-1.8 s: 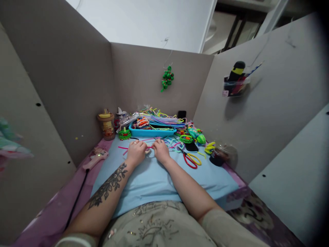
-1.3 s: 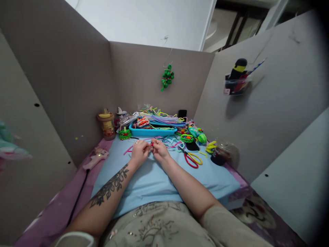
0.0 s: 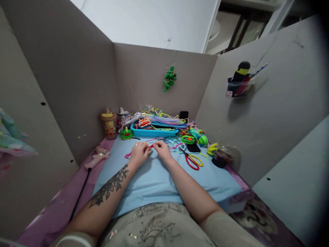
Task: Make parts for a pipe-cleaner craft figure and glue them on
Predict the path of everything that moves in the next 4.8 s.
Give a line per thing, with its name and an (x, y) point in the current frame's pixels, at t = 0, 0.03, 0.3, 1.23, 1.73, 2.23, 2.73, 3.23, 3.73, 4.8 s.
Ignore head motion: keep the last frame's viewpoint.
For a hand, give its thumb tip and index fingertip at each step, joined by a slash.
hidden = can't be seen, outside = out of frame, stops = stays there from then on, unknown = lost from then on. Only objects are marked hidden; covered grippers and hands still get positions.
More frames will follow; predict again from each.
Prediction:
red and yellow scissors: (191, 158) (191, 158) (191, 158) (191, 158) (191, 158) (191, 158) (191, 158) (191, 158) (189, 156) (167, 159)
magenta pipe cleaner: (150, 147) (150, 146) (150, 146) (149, 146) (145, 143) (148, 147) (150, 147) (144, 144) (146, 146) (143, 142)
left hand: (149, 148)/(150, 149) (148, 147)/(149, 149) (149, 147)/(149, 150) (150, 148)/(149, 152) (143, 144)/(144, 145) (147, 148)/(147, 149) (149, 149)/(148, 151) (143, 145)/(145, 146) (144, 147)/(145, 148) (141, 144)/(142, 145)
right hand: (154, 144)/(153, 146) (154, 145)/(153, 145) (153, 147)/(152, 144) (153, 147)/(150, 146) (153, 147)/(150, 141) (153, 146)/(153, 149) (156, 145)/(156, 148) (167, 138)/(164, 139) (190, 158)/(193, 154) (162, 154)/(163, 161)

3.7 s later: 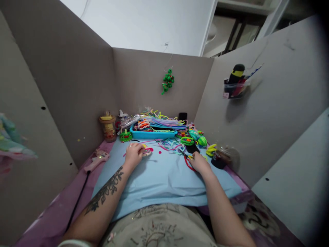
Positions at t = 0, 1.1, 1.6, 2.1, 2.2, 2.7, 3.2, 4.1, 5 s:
red and yellow scissors: (188, 158) (166, 161) (153, 159) (156, 159) (159, 162) (160, 163) (187, 156) stops
magenta pipe cleaner: (145, 148) (142, 145) (142, 144) (146, 147) (150, 149) (149, 152) (127, 136) (128, 139) (130, 141)
small magenta pipe-cleaner coil: (152, 149) (148, 142) (149, 141) (153, 145) (156, 149) (156, 149) (156, 149) (148, 143) (147, 144)
left hand: (143, 149)/(144, 150) (140, 146)/(141, 147) (142, 146)/(142, 147) (145, 149)/(146, 149) (149, 151)/(149, 152) (150, 152)/(151, 153) (128, 137)/(129, 137) (127, 148)/(131, 148) (146, 147)/(147, 143)
right hand: (190, 159)/(192, 156) (161, 156)/(162, 163) (145, 155)/(149, 160) (148, 158)/(151, 161) (153, 159)/(156, 165) (155, 160)/(159, 166) (189, 155)/(191, 156) (149, 144)/(148, 143) (149, 145)/(151, 146)

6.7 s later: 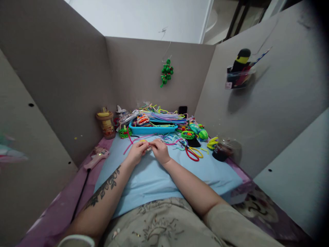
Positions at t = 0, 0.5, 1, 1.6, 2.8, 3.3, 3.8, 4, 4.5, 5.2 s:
right hand: (151, 144)/(149, 145) (151, 144)/(148, 143) (151, 144)/(148, 145) (152, 144)/(152, 146) (154, 146)/(157, 145) (152, 145)/(153, 142) (151, 145)/(150, 145) (151, 145)/(150, 146) (151, 145)/(150, 145) (151, 147)/(149, 142)

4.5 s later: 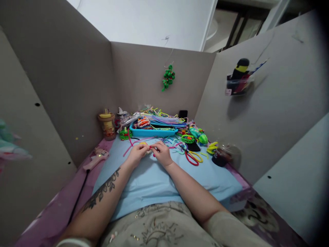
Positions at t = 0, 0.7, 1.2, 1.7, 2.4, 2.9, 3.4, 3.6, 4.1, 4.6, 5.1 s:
small magenta pipe-cleaner coil: (150, 148) (150, 147) (155, 151) (159, 153) stops
left hand: (151, 147)/(148, 151) (150, 147)/(149, 150) (142, 140)/(142, 142) (142, 140)/(143, 142) (143, 140)/(143, 142) (140, 140)/(140, 139) (133, 138)/(125, 134) (133, 138)/(125, 134) (134, 139)/(127, 134) (137, 141)/(131, 135) (136, 140)/(131, 135)
right hand: (151, 148)/(150, 147) (151, 149)/(150, 145) (158, 154)/(158, 154) (161, 151)/(158, 150) (159, 155)/(157, 154) (159, 150)/(157, 151) (184, 138)/(181, 138) (172, 144)/(169, 145) (168, 148)/(166, 147) (160, 138)/(160, 138) (165, 137)/(163, 137)

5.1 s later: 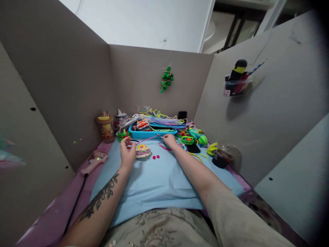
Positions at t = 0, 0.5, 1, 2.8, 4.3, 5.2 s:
long light pink pipe cleaner: hidden hidden hidden (186, 114) (120, 170) (122, 169)
left hand: (135, 143)/(130, 138) (134, 142)/(130, 139) (143, 147)/(143, 143) (111, 144)/(106, 142) (148, 149)/(151, 148) (151, 152)/(152, 152)
right hand: (164, 139)/(163, 139) (178, 137)/(176, 135) (171, 137)/(168, 135) (210, 111)/(207, 111) (156, 150)/(158, 149) (154, 152)/(153, 151)

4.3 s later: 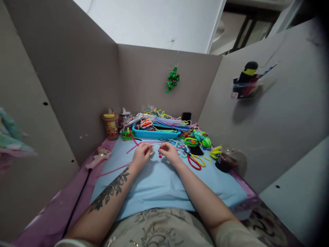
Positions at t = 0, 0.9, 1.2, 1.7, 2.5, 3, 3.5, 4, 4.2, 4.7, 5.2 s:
long light pink pipe cleaner: (123, 167) (125, 166) (126, 166) (126, 165) (129, 165) (128, 168) (128, 165) (128, 159) (129, 159) (129, 162) (129, 164)
right hand: (159, 150)/(161, 149) (157, 151)/(156, 150) (157, 150)/(157, 152) (158, 151)/(154, 148) (159, 147)/(159, 148) (157, 149)/(157, 150) (155, 150)/(156, 152) (157, 150)/(155, 152) (158, 150)/(156, 152) (158, 150)/(158, 153) (157, 150)/(158, 151)

